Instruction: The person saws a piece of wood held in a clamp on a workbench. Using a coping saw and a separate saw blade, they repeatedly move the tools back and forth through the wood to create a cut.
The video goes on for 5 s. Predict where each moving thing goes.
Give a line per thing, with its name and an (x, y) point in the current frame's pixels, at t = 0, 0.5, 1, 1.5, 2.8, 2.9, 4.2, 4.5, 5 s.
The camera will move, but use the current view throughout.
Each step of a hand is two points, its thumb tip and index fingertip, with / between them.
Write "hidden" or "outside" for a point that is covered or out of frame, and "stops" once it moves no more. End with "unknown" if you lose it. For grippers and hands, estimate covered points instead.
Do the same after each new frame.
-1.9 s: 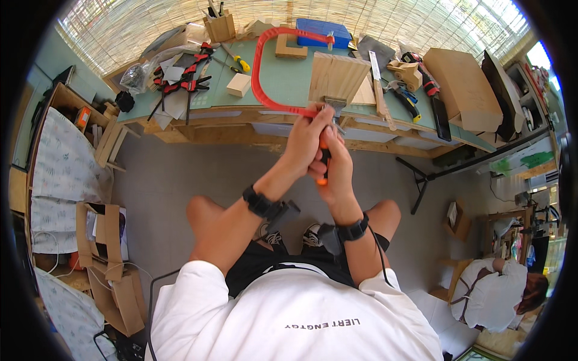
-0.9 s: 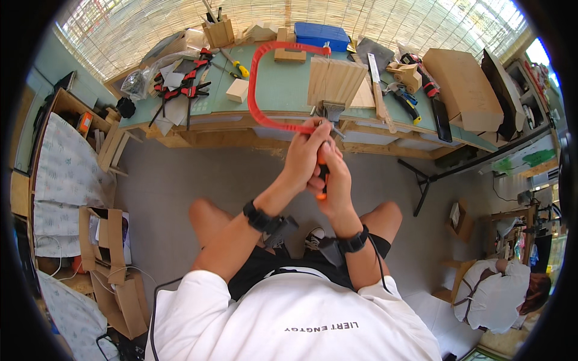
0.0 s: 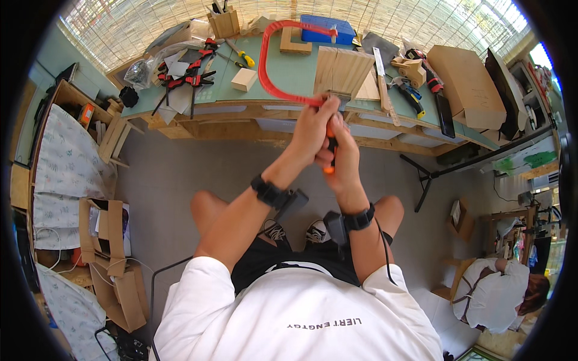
red coping saw with orange and black handle: (291, 97) (291, 90) (289, 113) (292, 81) (292, 87) (289, 113) (290, 124) (289, 116) (296, 85)
left hand: (335, 97)/(340, 108) (335, 95)/(336, 104) (332, 110)/(335, 117) (335, 84)/(340, 95) (334, 89)/(339, 99) (331, 112)/(337, 118) (333, 116)/(339, 123) (331, 115)/(337, 122) (336, 96)/(339, 105)
right hand: (338, 119)/(331, 126) (336, 110)/(332, 121) (333, 130)/(325, 135) (339, 107)/(331, 115) (339, 108)/(328, 112) (335, 131)/(324, 134) (336, 136)/(328, 142) (334, 134)/(327, 142) (340, 114)/(332, 121)

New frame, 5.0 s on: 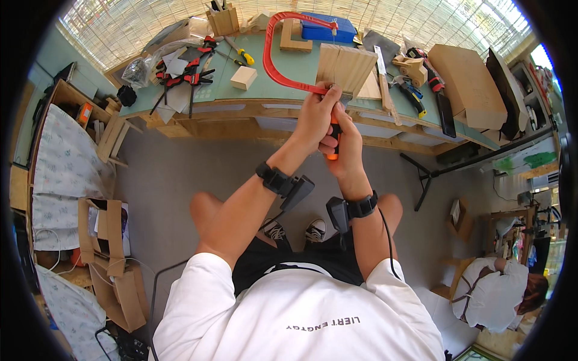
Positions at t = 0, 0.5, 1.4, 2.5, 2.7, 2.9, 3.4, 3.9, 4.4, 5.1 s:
red coping saw with orange and black handle: (294, 84) (293, 107) (291, 110) (290, 101) (289, 113) (292, 85) (290, 121) (290, 93) (289, 107) (288, 91)
left hand: (335, 95)/(339, 104) (334, 113)/(338, 120) (335, 114)/(340, 130) (335, 102)/(339, 104) (334, 111)/(339, 112) (334, 97)/(338, 98) (333, 116)/(338, 118) (333, 103)/(338, 103) (334, 108)/(338, 107) (333, 103)/(338, 104)
right hand: (340, 113)/(332, 120) (337, 132)/(328, 141) (334, 132)/(325, 140) (334, 120)/(324, 118) (334, 128)/(323, 127) (335, 113)/(323, 109) (336, 130)/(325, 126) (334, 122)/(324, 124) (336, 123)/(326, 125) (334, 121)/(322, 118)

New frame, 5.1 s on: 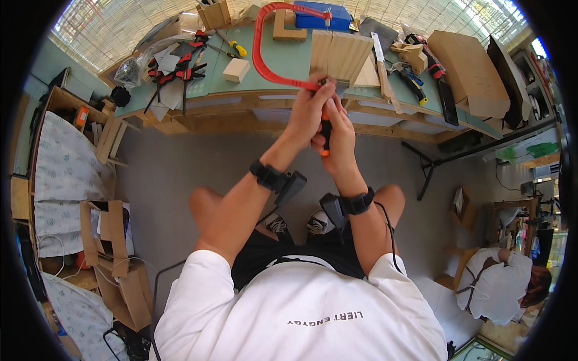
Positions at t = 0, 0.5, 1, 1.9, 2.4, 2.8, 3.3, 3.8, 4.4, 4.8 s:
red coping saw with orange and black handle: (284, 81) (285, 115) (288, 91) (288, 81) (286, 103) (286, 83) (286, 114) (286, 92) (287, 86) (288, 103)
left hand: (332, 93)/(336, 93) (330, 109)/(335, 109) (332, 97)/(335, 97) (332, 91)/(335, 93) (332, 98)/(335, 102) (331, 90)/(334, 92) (331, 106)/(333, 107) (333, 98)/(335, 101) (331, 94)/(334, 94) (333, 104)/(336, 106)
right hand: (333, 111)/(321, 109) (333, 123)/(322, 117) (333, 116)/(321, 112) (333, 108)/(321, 106) (334, 115)/(323, 115) (334, 112)/(321, 112) (333, 122)/(322, 123) (333, 118)/(321, 116) (332, 113)/(321, 109) (335, 120)/(325, 128)

